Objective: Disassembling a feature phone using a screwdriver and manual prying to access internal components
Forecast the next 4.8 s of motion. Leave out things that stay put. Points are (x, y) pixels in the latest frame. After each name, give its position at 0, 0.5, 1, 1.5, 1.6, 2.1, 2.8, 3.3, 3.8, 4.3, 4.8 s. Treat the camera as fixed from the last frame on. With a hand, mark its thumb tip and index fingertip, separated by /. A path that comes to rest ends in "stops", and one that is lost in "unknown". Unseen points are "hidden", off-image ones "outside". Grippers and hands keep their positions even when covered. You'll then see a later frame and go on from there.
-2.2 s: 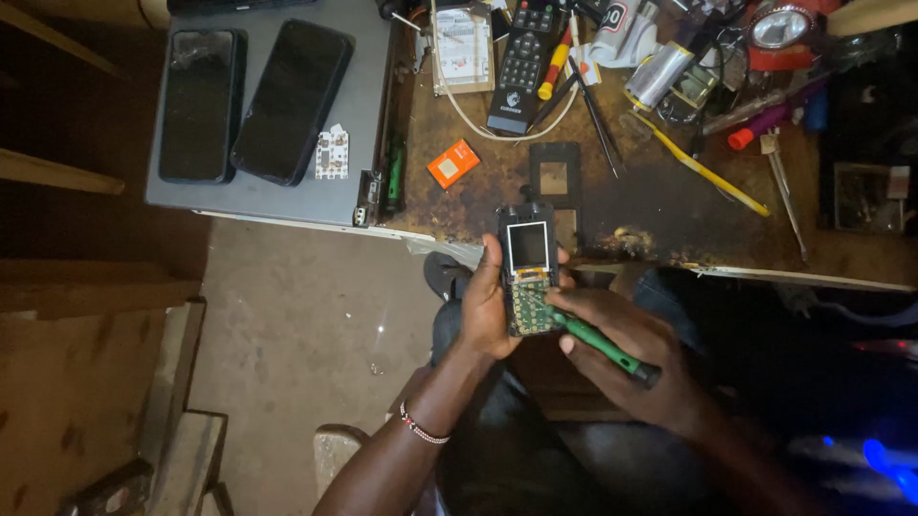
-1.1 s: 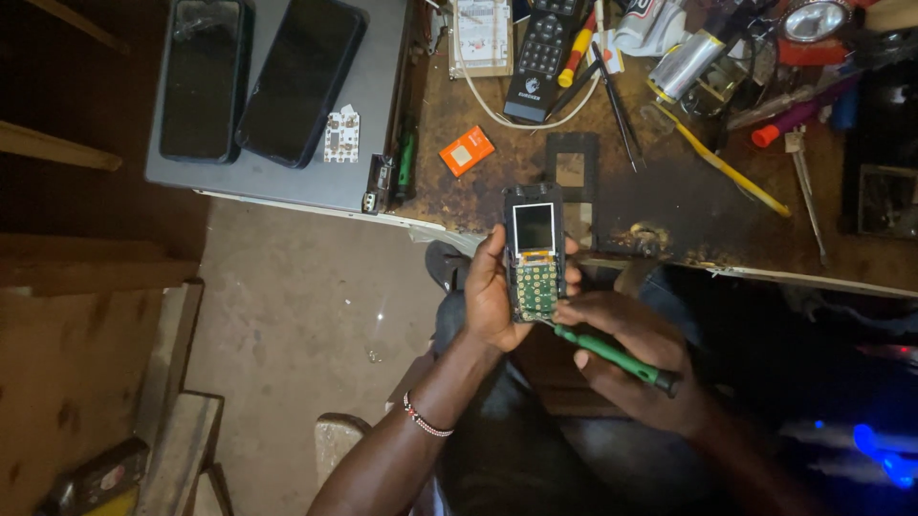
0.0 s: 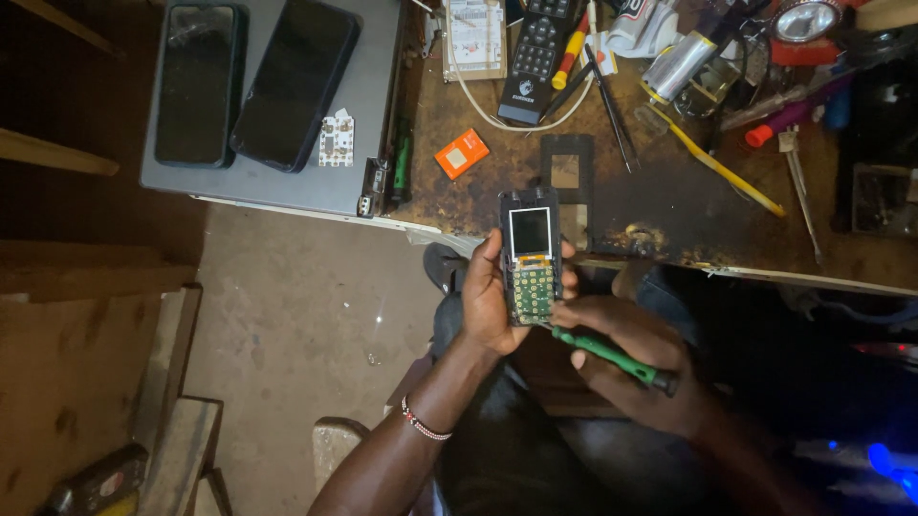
green screwdriver: (604, 353) (606, 352) (604, 354) (607, 352) (608, 352) (644, 336) (646, 340) (636, 339) (703, 276) (673, 183) (673, 183)
yellow toothbrush: (711, 162) (711, 162) (711, 162) (711, 162) (711, 162) (711, 162) (711, 162) (711, 162) (711, 162) (703, 155) (661, 226)
left hand: (494, 234)/(564, 243) (496, 234)/(560, 239) (496, 235)/(567, 247) (496, 235)/(561, 238) (494, 234)/(568, 249) (490, 233)/(555, 238) (492, 232)/(566, 249) (493, 233)/(571, 253) (482, 235)/(543, 231) (491, 234)/(550, 231) (476, 231)/(547, 204)
right hand: (579, 352)/(560, 313) (578, 352)/(561, 311) (578, 356)/(560, 319) (579, 350)/(559, 312) (579, 355)/(560, 314) (606, 337)/(589, 295) (611, 345)/(587, 307) (602, 344)/(580, 311) (679, 257)/(675, 226) (702, 172)/(722, 112) (660, 251)/(648, 233)

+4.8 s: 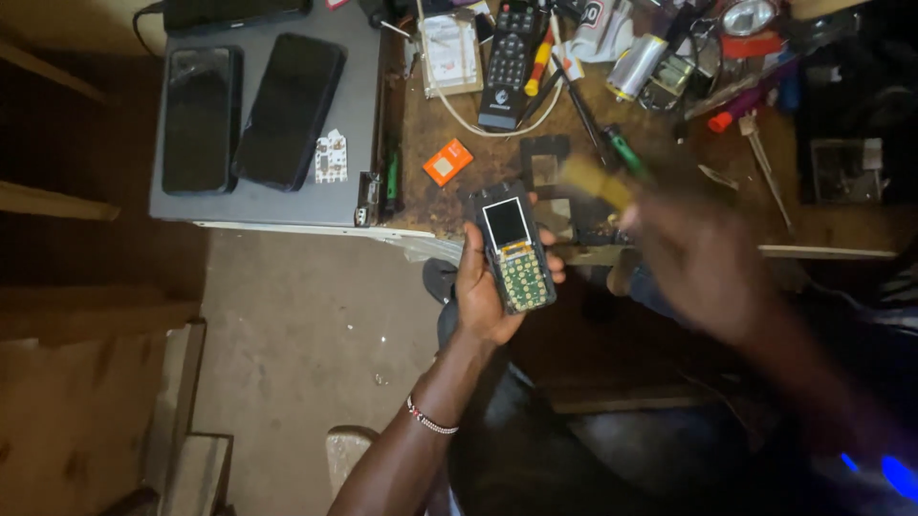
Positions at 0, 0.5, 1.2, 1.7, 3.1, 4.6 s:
yellow toothbrush: (631, 204) (608, 299) (625, 302) (631, 294) (618, 299) (643, 301)
left hand: (467, 228)/(530, 199) (471, 231)/(536, 207) (472, 224)/(555, 239) (486, 236)/(548, 215) stops
right hand: (637, 230)/(624, 215) (563, 298)/(562, 289) (574, 299)/(586, 305) (574, 295)/(596, 294) (583, 309)/(588, 303) (594, 317)/(603, 308)

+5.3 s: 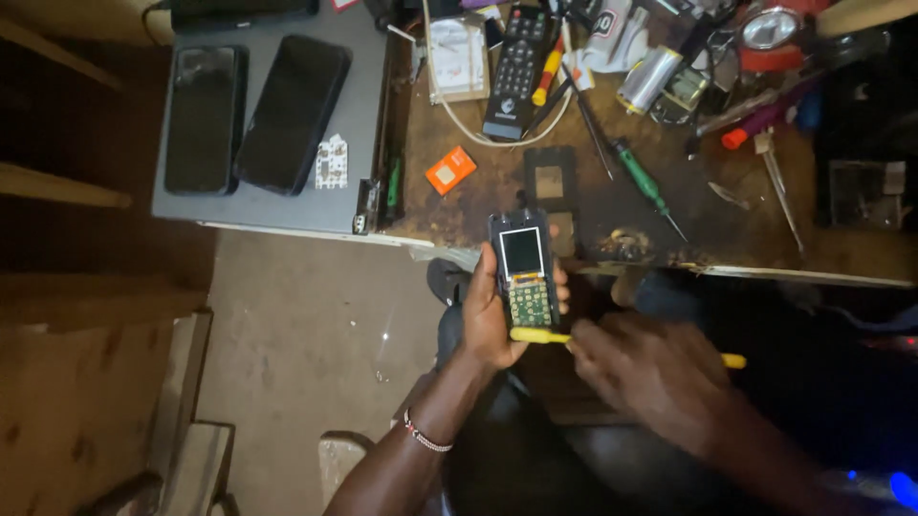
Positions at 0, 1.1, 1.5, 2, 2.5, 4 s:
opened feature phone: (525, 275) (536, 281) (537, 282) (526, 275) (517, 270) (562, 301)
yellow toothbrush: (625, 347) (625, 337) (634, 333) (641, 289) (657, 228) (584, 74)
left hand: (485, 248)/(555, 233) (497, 253)/(565, 240) (498, 254)/(568, 243) (484, 248)/(555, 233) (476, 248)/(540, 233) (522, 275)/(566, 269)
right hand: (580, 361)/(589, 351) (581, 332)/(591, 335) (589, 336)/(595, 326) (630, 298)/(629, 276) (654, 253)/(647, 220) (589, 309)/(586, 262)

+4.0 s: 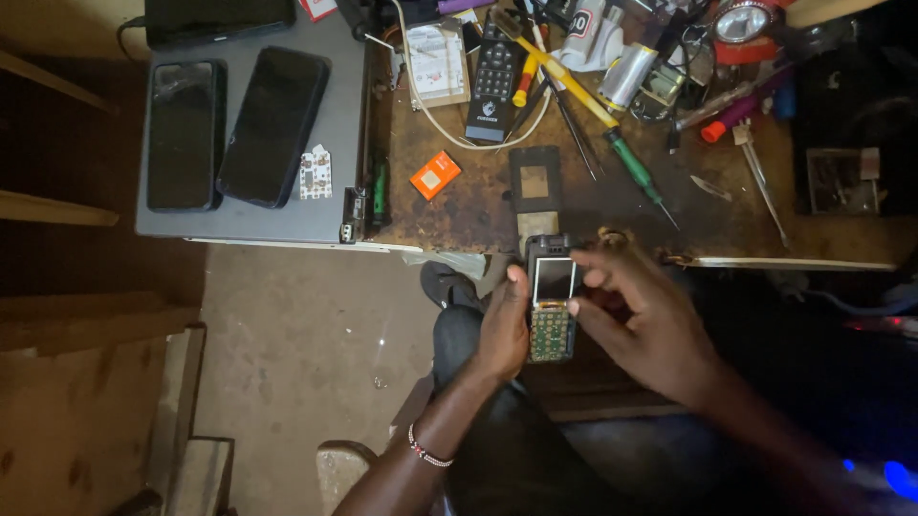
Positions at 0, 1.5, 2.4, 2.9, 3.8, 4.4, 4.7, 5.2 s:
opened feature phone: (551, 298) (539, 297) (548, 311) (546, 302) (533, 291) (539, 300) (538, 300) (526, 301)
green screwdriver: (638, 173) (645, 285) (630, 252) (644, 247) (579, 349) (591, 296) (586, 308) (580, 332)
small black pad with pale patch: hidden (535, 278) (545, 287) (539, 294) (529, 307) (544, 287) (540, 289) (533, 298)
left hand: (511, 275)/(554, 266) (539, 270)/(554, 271) (561, 290)/(584, 291) (504, 259)/(579, 281) (493, 252)/(556, 261) (504, 256)/(580, 277) (509, 262)/(575, 269) (510, 263)/(552, 280)
right hand: (577, 304)/(571, 258) (594, 278)/(596, 256) (614, 250)/(596, 260) (626, 248)/(607, 256) (559, 349)/(544, 311) (578, 284)/(560, 266) (573, 294)/(556, 269) (568, 316)/(563, 289)

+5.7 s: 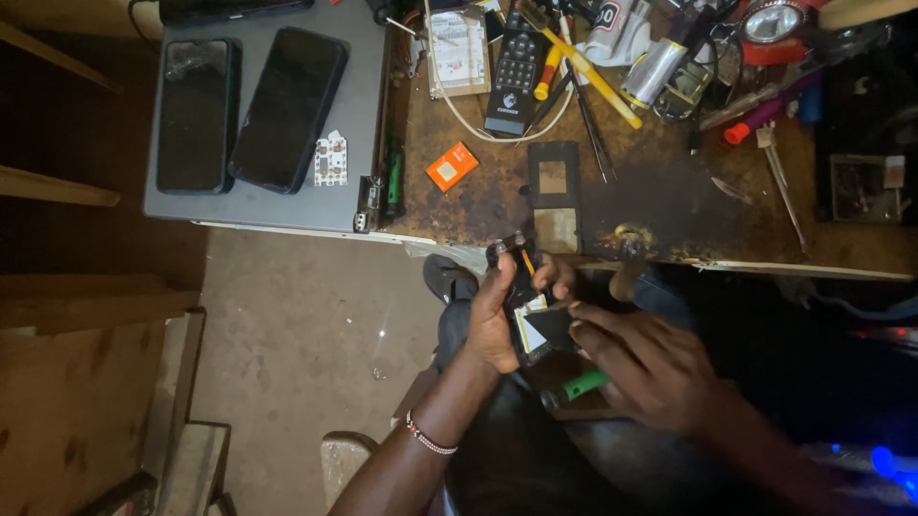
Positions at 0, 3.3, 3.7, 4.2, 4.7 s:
opened feature phone: (524, 298) (538, 307) (553, 312) (562, 313) (569, 321)
green screwdriver: (584, 384) hidden (578, 379) (579, 399) (620, 392)
small black pad with pale patch: (554, 325) (433, 136) stops
left hand: (504, 258)/(537, 288) (485, 258)/(581, 269) (512, 253)/(602, 284) (530, 254)/(606, 284) (547, 263)/(613, 298)

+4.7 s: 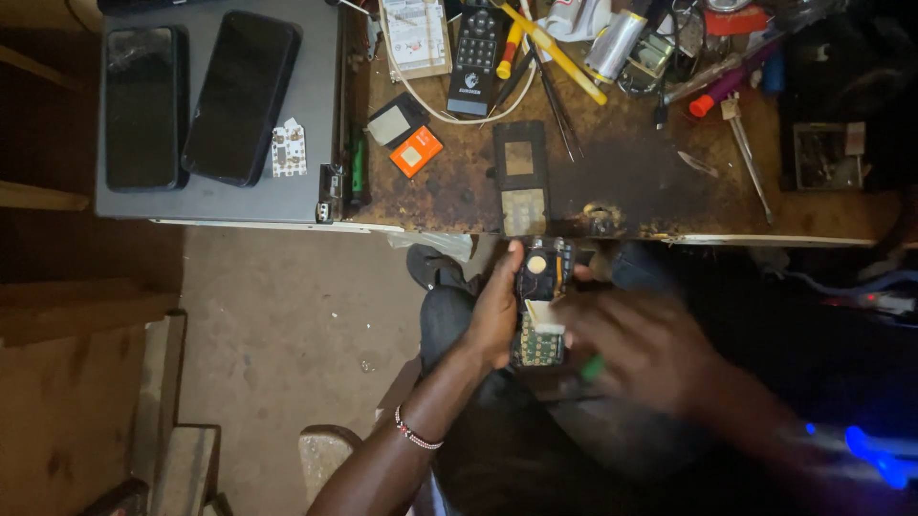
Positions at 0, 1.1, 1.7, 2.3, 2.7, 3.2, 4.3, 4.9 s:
opened feature phone: (542, 302) (506, 272) (510, 274) (508, 276) (501, 274) (493, 265) (485, 259) (483, 261)
green screwdriver: (591, 370) (639, 305) (634, 273) (615, 269) (622, 266) (597, 354) (570, 388) (595, 357)
left hand: (518, 245)/(585, 277) (440, 240)/(537, 218) (445, 242)/(545, 234) (445, 239)/(548, 246) (435, 243)/(536, 257) (432, 250)/(517, 242) (428, 250)/(504, 227) (433, 251)/(508, 230)
right hand: (571, 349)/(557, 313) (616, 311)/(594, 286) (610, 282)/(584, 272) (598, 271)/(573, 272) (603, 270)/(577, 269) (562, 351)/(551, 325) (542, 364)/(531, 347) (562, 357)/(548, 328)

